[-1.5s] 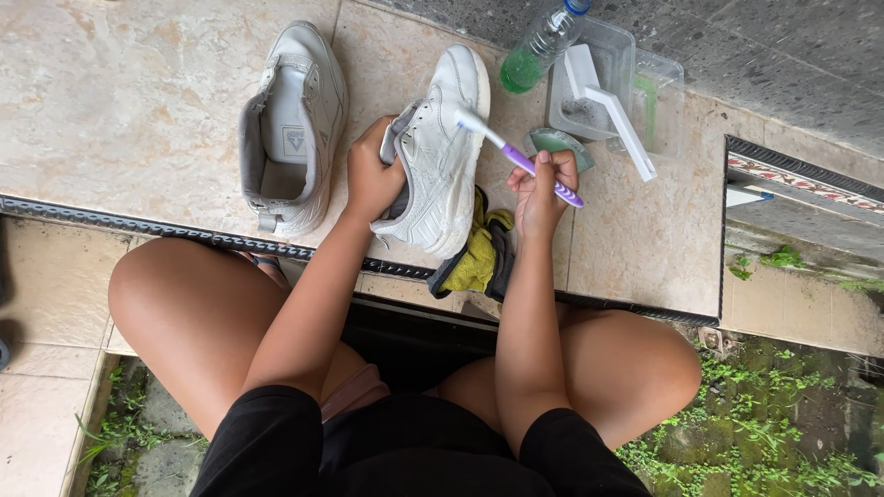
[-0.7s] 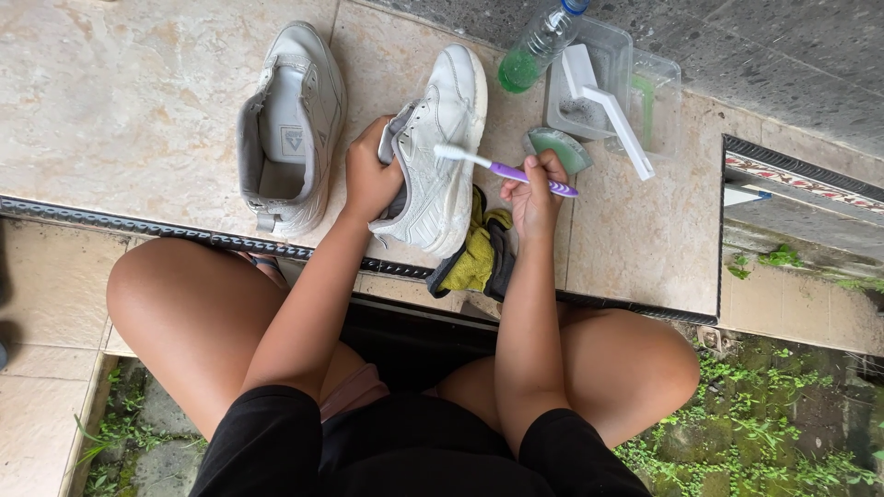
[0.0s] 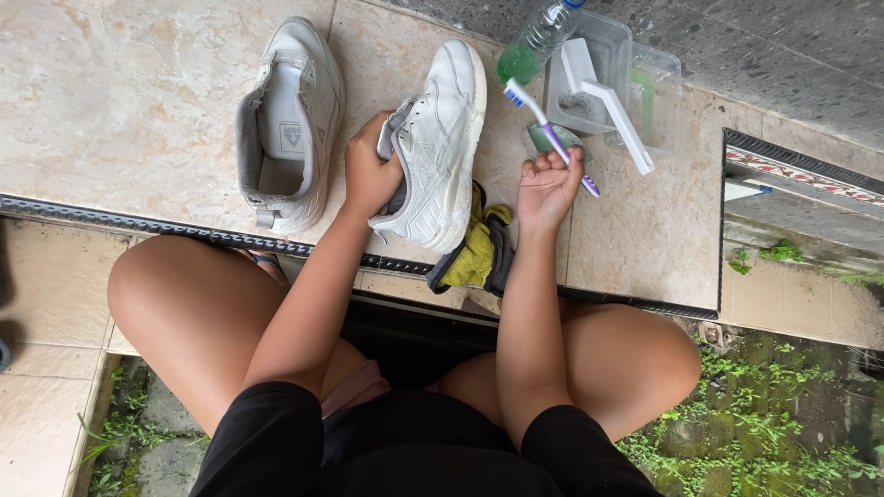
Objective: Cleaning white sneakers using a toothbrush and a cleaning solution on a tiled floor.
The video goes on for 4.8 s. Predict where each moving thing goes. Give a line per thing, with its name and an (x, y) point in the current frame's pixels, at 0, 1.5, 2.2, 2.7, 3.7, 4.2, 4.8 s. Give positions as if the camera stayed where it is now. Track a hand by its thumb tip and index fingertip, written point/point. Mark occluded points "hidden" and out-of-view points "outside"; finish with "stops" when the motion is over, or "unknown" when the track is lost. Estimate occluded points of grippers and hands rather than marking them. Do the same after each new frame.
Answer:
purple and white toothbrush: (551, 135) (594, 138) (596, 149) (514, 152) (555, 148) (522, 126) (523, 140)
right hand: (583, 153)/(571, 154) (614, 150)/(599, 144) (613, 169)/(619, 162) (566, 140)/(541, 152) (599, 152)/(575, 155) (517, 143)/(521, 137) (513, 144)/(519, 132)

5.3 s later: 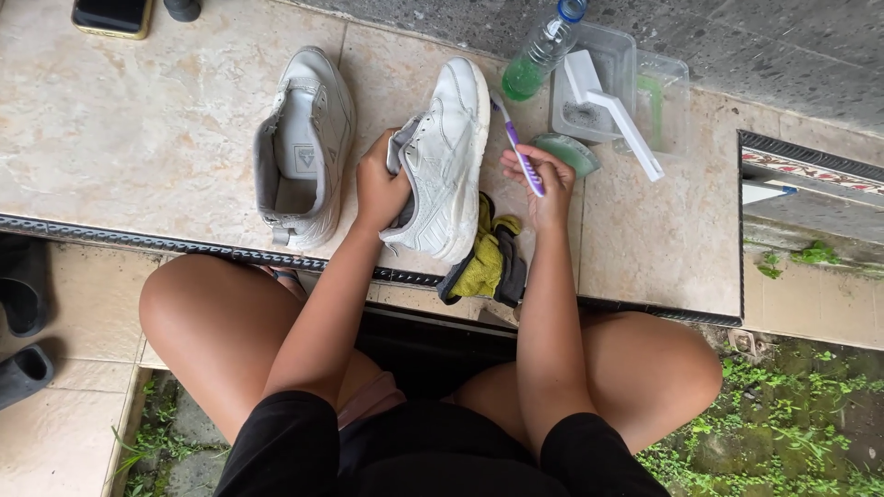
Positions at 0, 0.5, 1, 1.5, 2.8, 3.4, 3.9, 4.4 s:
purple and white toothbrush: (517, 144) (510, 147) (504, 157) (504, 157) (581, 153) (619, 185) stops
right hand: (531, 160)/(518, 146) (504, 163)/(517, 151) (499, 166)/(508, 152) (498, 167)/(506, 151) (561, 154)/(565, 143) (616, 174)/(621, 165) (625, 178)/(612, 178) (628, 179)/(617, 178)

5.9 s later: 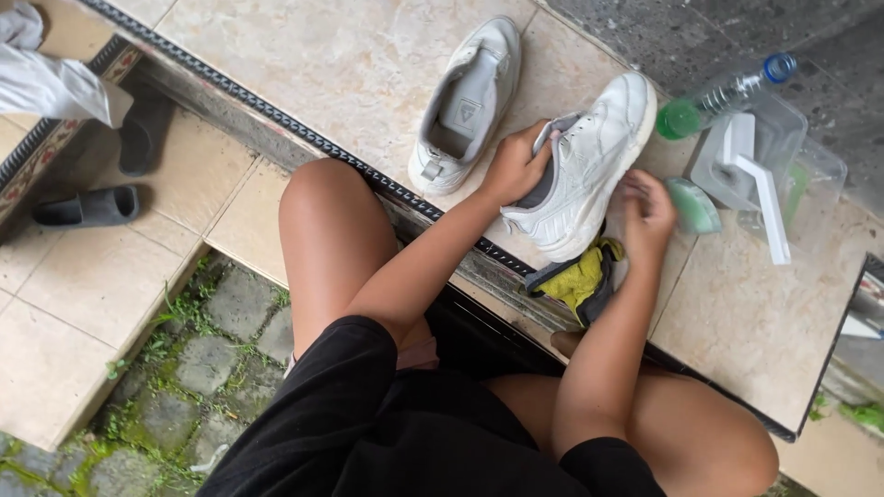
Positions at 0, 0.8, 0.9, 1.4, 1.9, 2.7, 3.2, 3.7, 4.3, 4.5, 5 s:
left hand: (556, 132)/(564, 130) (547, 133)/(546, 146) (546, 132)/(543, 150) (521, 116)/(549, 104) (522, 119)/(556, 114) (525, 118)/(557, 114) (526, 120)/(558, 114) (527, 119)/(559, 113) (562, 148)/(586, 124) (568, 151)/(593, 131) (580, 143)/(601, 133)
right hand: (630, 197)/(633, 173) (710, 224)/(714, 205) (703, 219)/(703, 201) (655, 204)/(649, 176) (656, 204)/(651, 178) (657, 205)/(655, 181) (658, 203)/(656, 182) (657, 201)/(655, 179) (656, 228)/(656, 215) (677, 242)/(673, 231) (685, 283)/(694, 290)

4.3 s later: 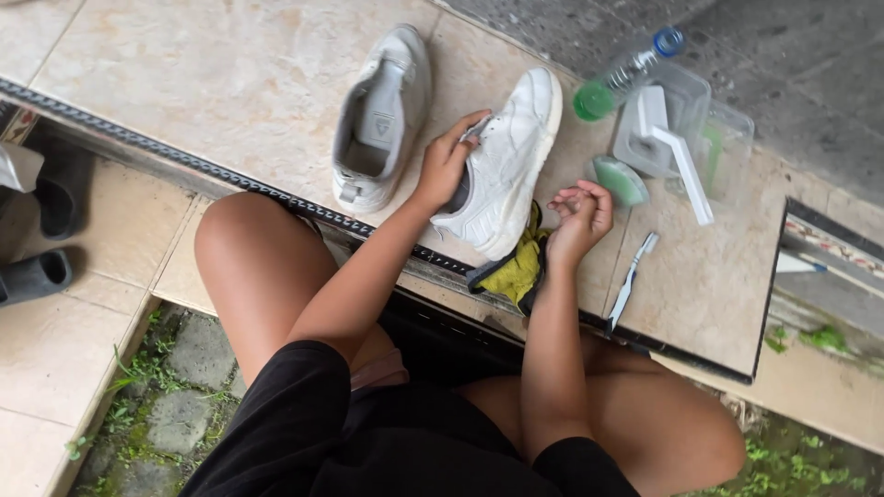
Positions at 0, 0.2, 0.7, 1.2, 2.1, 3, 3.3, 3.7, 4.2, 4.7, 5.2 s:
dark blue and white toothbrush: (631, 280) (631, 280) (631, 280) (632, 224) (633, 189) (593, 154) (572, 162) (563, 184) (562, 184) (565, 175) (572, 176)
left hand: (471, 141)/(489, 112) (477, 142)/(497, 117) (484, 133)/(505, 117) (457, 131)/(488, 124) (454, 133)/(485, 122) (452, 151)/(483, 113) (453, 131)/(485, 113) (453, 129)/(485, 116) (455, 131)/(486, 115) (455, 136)/(485, 116) (456, 143)/(485, 115)
right hand: (585, 195)/(582, 183) (607, 205)/(601, 195) (623, 243)/(634, 246) (629, 232)/(617, 227) (638, 207)/(643, 199) (621, 171)/(624, 153) (603, 173)/(607, 171) (595, 186)/(599, 186) (593, 187)/(597, 189) (596, 182)/(603, 180) (597, 181)/(610, 186)

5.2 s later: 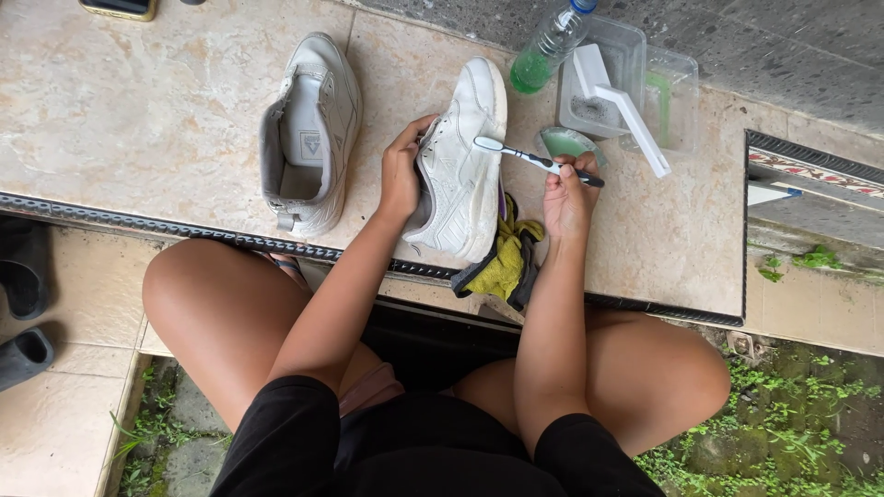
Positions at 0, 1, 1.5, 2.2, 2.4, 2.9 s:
white sneaker: (461, 163) (461, 160) (461, 158) (449, 147) stops
dark blue and white toothbrush: (539, 162) (550, 166) (553, 176) (513, 108) (499, 112) (476, 51)
left hand: (413, 145)/(439, 112) (445, 147)/(442, 116) (445, 147)/(442, 118) (407, 140)/(416, 111) stops
right hand: (566, 163)/(580, 166) (582, 156)/(590, 172) (587, 158)/(596, 173) (489, 142)/(493, 142) (478, 154)/(478, 142) (467, 69)/(454, 78)

